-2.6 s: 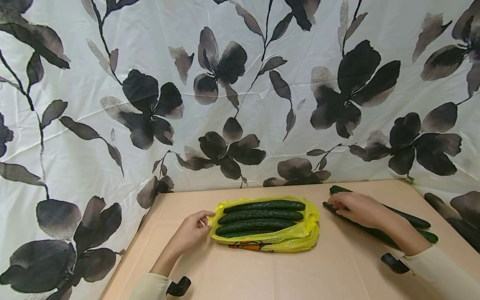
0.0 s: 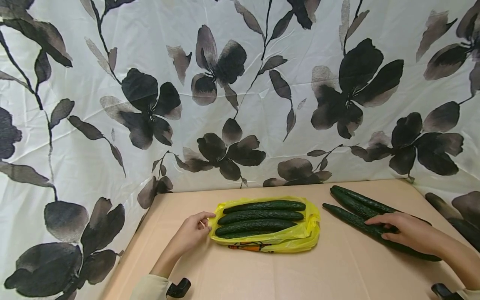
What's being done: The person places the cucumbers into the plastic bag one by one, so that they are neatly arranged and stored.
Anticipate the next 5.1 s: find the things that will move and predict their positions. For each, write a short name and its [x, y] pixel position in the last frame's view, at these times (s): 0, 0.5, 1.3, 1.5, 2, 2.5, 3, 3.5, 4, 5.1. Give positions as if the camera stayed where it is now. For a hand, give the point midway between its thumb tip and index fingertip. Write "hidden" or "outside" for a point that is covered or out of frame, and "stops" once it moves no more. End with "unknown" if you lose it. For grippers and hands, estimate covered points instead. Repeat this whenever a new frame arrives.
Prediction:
dark green cucumber: [380, 234] [380, 238] [380, 238] [380, 240] [380, 246] [378, 254] [374, 240] [356, 219] [328, 206] [267, 197]
right hand: [375, 234] [371, 239] [368, 239] [367, 237] [365, 242] [360, 252] [360, 239] [343, 220] [319, 209] [264, 204]

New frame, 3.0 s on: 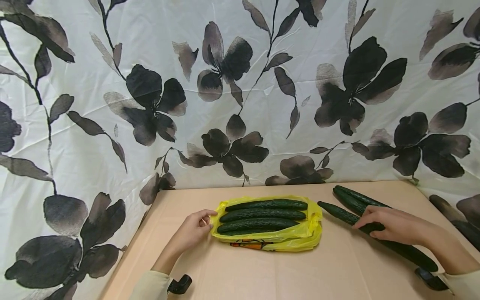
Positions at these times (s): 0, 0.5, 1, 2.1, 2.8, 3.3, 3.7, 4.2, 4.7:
dark green cucumber: [377, 234] [360, 213] [333, 201] [272, 192] [261, 210] [262, 216] [262, 221] stops
right hand: [362, 235] [346, 216] [322, 205] [269, 200] [257, 219] [259, 224] [258, 227] [258, 231] [262, 230]

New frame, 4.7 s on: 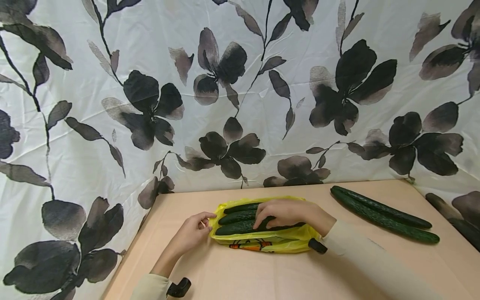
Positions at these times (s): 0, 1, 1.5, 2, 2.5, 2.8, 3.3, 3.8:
right hand: [260, 231] [296, 210] [318, 206] [336, 208] [352, 211] [359, 210] [364, 208] [372, 209]

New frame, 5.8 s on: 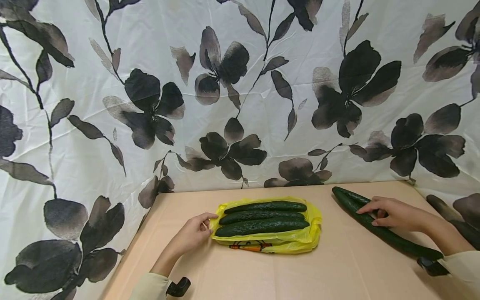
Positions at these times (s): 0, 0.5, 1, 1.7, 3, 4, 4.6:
long curved dark green cucumber: [383, 231] [381, 233] [378, 237] [375, 241] [372, 233] [356, 211] [337, 215]
right hand: [365, 221] [369, 224] [365, 228] [358, 238] [349, 228] [339, 209] [322, 215]

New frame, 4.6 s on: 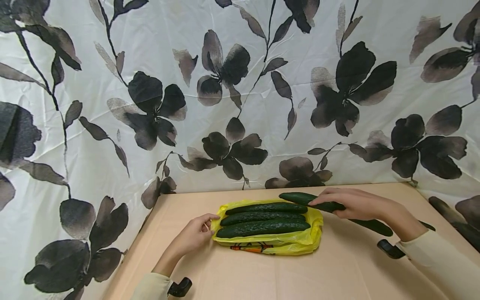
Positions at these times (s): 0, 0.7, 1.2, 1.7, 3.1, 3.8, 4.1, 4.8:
long curved dark green cucumber: [337, 208] [311, 204] [284, 204] [270, 205] [265, 212] stops
right hand: [323, 209] [299, 207] [281, 209] [269, 209] [258, 213] [265, 209] [274, 205] [295, 196]

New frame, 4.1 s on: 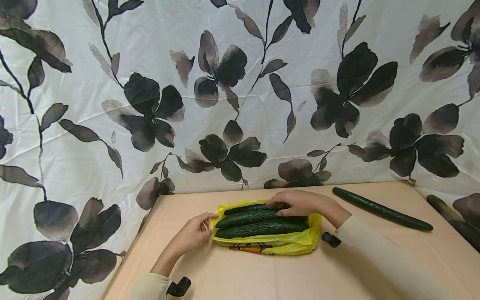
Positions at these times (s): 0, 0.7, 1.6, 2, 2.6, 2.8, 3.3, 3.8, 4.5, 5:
slender dark green cucumber: [383, 211] [383, 211] [383, 211] [383, 211] [383, 211] [383, 211] [383, 211] [383, 211] [380, 215] [381, 221]
right hand: [271, 211] [294, 202] [327, 205] [337, 206] [354, 209] [359, 209] [364, 206] [369, 208] [370, 210] [368, 214]

